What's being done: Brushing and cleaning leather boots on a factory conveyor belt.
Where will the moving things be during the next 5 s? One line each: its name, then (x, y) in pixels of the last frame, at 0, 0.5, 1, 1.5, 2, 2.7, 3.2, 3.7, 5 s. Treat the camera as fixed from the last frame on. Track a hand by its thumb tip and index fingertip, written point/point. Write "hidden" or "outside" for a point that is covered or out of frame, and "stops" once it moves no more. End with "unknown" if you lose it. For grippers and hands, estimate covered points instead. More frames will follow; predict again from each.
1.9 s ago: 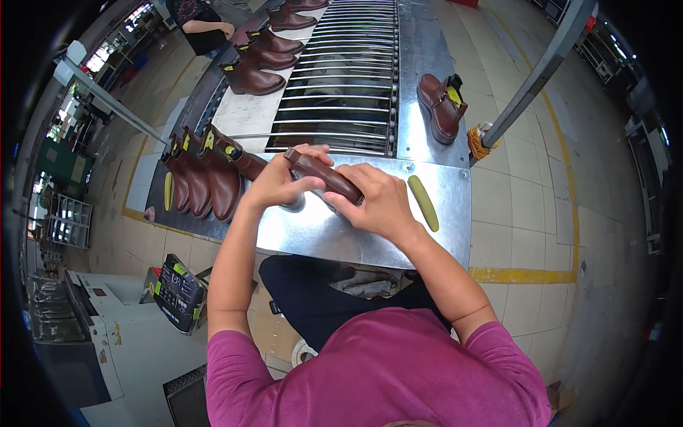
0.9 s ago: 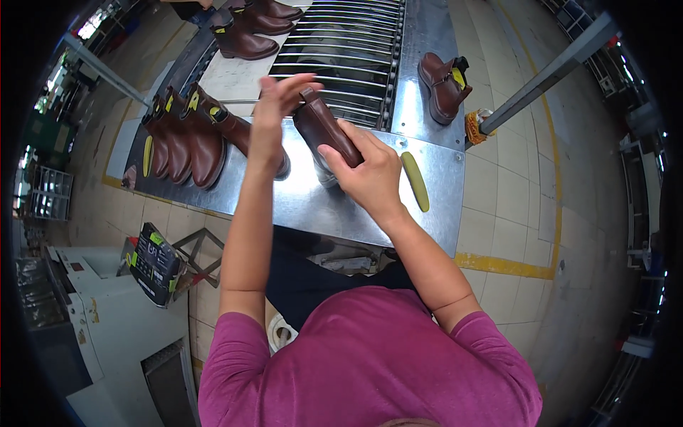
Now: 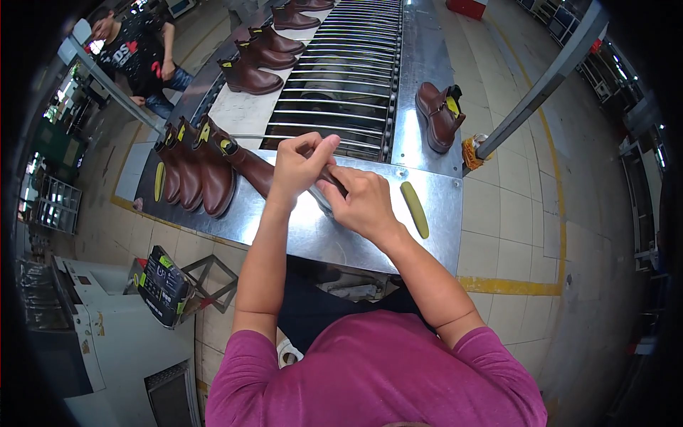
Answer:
brown leather ankle boot: (329, 181) (328, 174) (336, 173) (333, 182) (316, 179) (302, 172) (299, 181) (325, 207) (340, 224)
left hand: (336, 139)/(329, 160) (307, 125)/(316, 132) (326, 208)/(326, 206) (325, 210)/(333, 225) (285, 158)/(287, 173) (296, 174)/(302, 138) (302, 189)/(301, 166) (351, 239)/(313, 201) (272, 252)/(253, 224)
right hand: (323, 184)/(328, 175) (323, 185)/(333, 167) (334, 190)/(347, 173) (324, 212)/(345, 181) (308, 207)/(329, 179) (300, 190)/(313, 173) (306, 196)/(317, 185) (339, 240)/(348, 215) (414, 182)/(409, 181)

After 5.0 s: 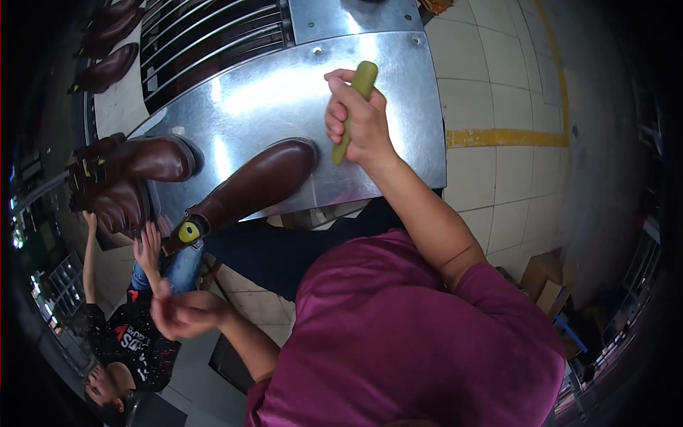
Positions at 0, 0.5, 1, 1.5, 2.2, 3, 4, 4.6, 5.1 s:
brown leather ankle boot: (254, 190) (244, 192) (243, 205) (240, 201) (266, 184) (274, 215) (251, 208) (257, 235) (263, 246)
olive-green stick tool: (354, 110) (324, 91) (264, 91) (207, 113) (279, 121) (350, 168) (178, 146) (256, 154) (201, 174)
left hand: (196, 292)/(166, 270) (313, 178)/(304, 172) (319, 185)/(308, 184) (319, 173)/(308, 170) (259, 272)/(255, 219) (272, 235)/(256, 225) (281, 229)/(256, 206) (273, 247)/(237, 243) (274, 255)/(249, 247)
right hand: (331, 82)/(326, 80) (296, 81)/(295, 81) (245, 98)/(246, 98) (207, 106)/(213, 103) (262, 128)/(278, 119) (329, 133)/(315, 130) (162, 139)/(175, 130) (238, 121)/(240, 143) (188, 168)/(195, 181)

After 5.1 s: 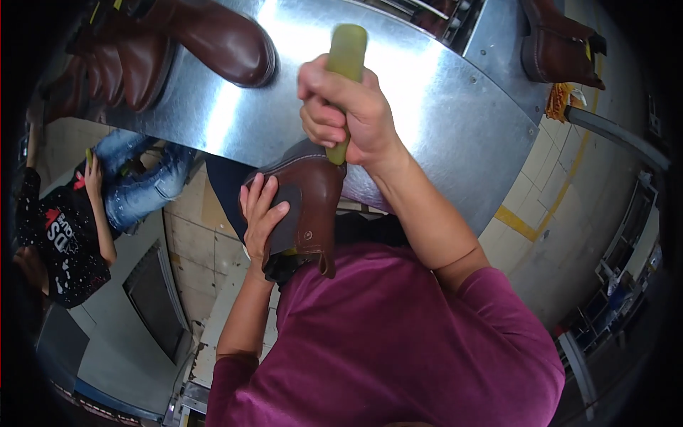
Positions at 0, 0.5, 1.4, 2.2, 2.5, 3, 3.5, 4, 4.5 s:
brown leather ankle boot: (301, 208) (292, 188) (350, 188) (294, 146) (295, 189) (288, 198) (161, 377) outside outside
olive-green stick tool: (344, 91) (423, 109) (454, 98) (473, 143) stops
left hand: (306, 224)/(286, 203) (300, 214)/(275, 178) (321, 208)/(355, 195) (296, 204)/(268, 179) (280, 234)/(253, 210) (269, 242)/(236, 215) (178, 393)/(166, 387) outside outside
right hand: (321, 66)/(311, 89) (420, 65)/(403, 89) (442, 103)/(458, 87) (341, 129)/(365, 95) (326, 169)/(331, 111) (339, 179)/(344, 116) (394, 57)/(380, 45) (371, 61)/(358, 51) (371, 65)/(359, 54)

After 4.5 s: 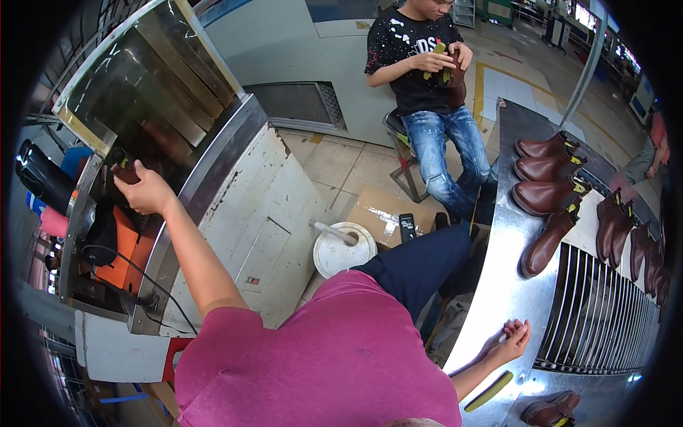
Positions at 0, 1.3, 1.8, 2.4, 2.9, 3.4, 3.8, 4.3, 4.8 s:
brown leather ankle boot: (549, 241) (549, 241) (549, 241) (546, 250) (550, 290) (554, 290) (540, 289) (515, 303) (503, 309)
left hand: (138, 160)/(120, 175) (171, 144)/(146, 157) (237, 113)/(216, 112) (553, 244)/(546, 223) (562, 256)/(559, 287) (568, 261)/(561, 289) (557, 256)/(556, 283) (519, 280)/(525, 281) (498, 300)/(503, 301)
right hand: (525, 326)/(527, 319) (524, 334)/(526, 327) (521, 333)/(521, 326) (521, 327)/(520, 323) (551, 320)/(555, 300) (552, 311)/(557, 299) (523, 304)/(547, 300) (509, 313)/(519, 308) (512, 312)/(507, 314)

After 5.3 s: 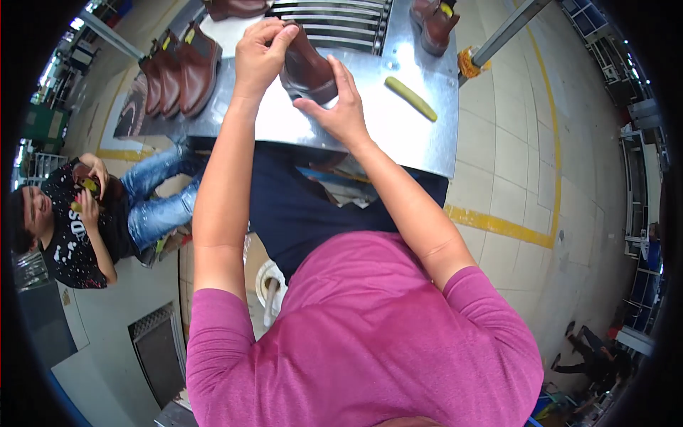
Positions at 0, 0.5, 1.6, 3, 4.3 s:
brown leather ankle boot: (305, 66) (298, 51) (268, 41) (266, 29) (264, 37)
left hand: (296, 30)/(290, 31) (282, 65)/(289, 28) (270, 60)/(266, 42) (242, 27)/(257, 13) (205, 3)/(254, 13)
right hand: (300, 102)/(334, 58) (302, 84)/(315, 48) (284, 76)/(286, 41) (270, 66)/(286, 33) (264, 81)/(283, 35)

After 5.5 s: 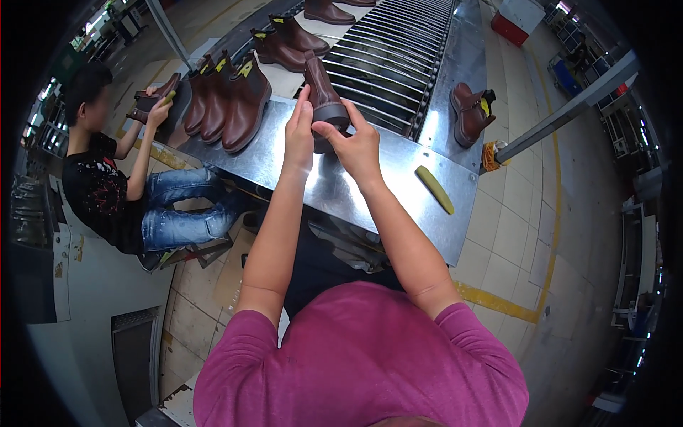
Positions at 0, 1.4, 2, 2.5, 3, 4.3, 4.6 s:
brown leather ankle boot: (324, 101) (396, 178) (392, 181) (395, 184) (355, 182) (339, 188) (335, 164)
left hand: (304, 100)/(309, 85) (391, 178)/(402, 163) (398, 191)/(398, 178) (387, 189)/(403, 175) (336, 191)/(356, 178) (317, 197)/(333, 163) (318, 166)/(329, 143)
right hand: (313, 126)/(336, 102) (383, 185)/(393, 165) (385, 193)/(393, 179) (383, 194)/(404, 178) (356, 207)/(370, 190) (352, 161)/(353, 175) (335, 199)/(347, 157)

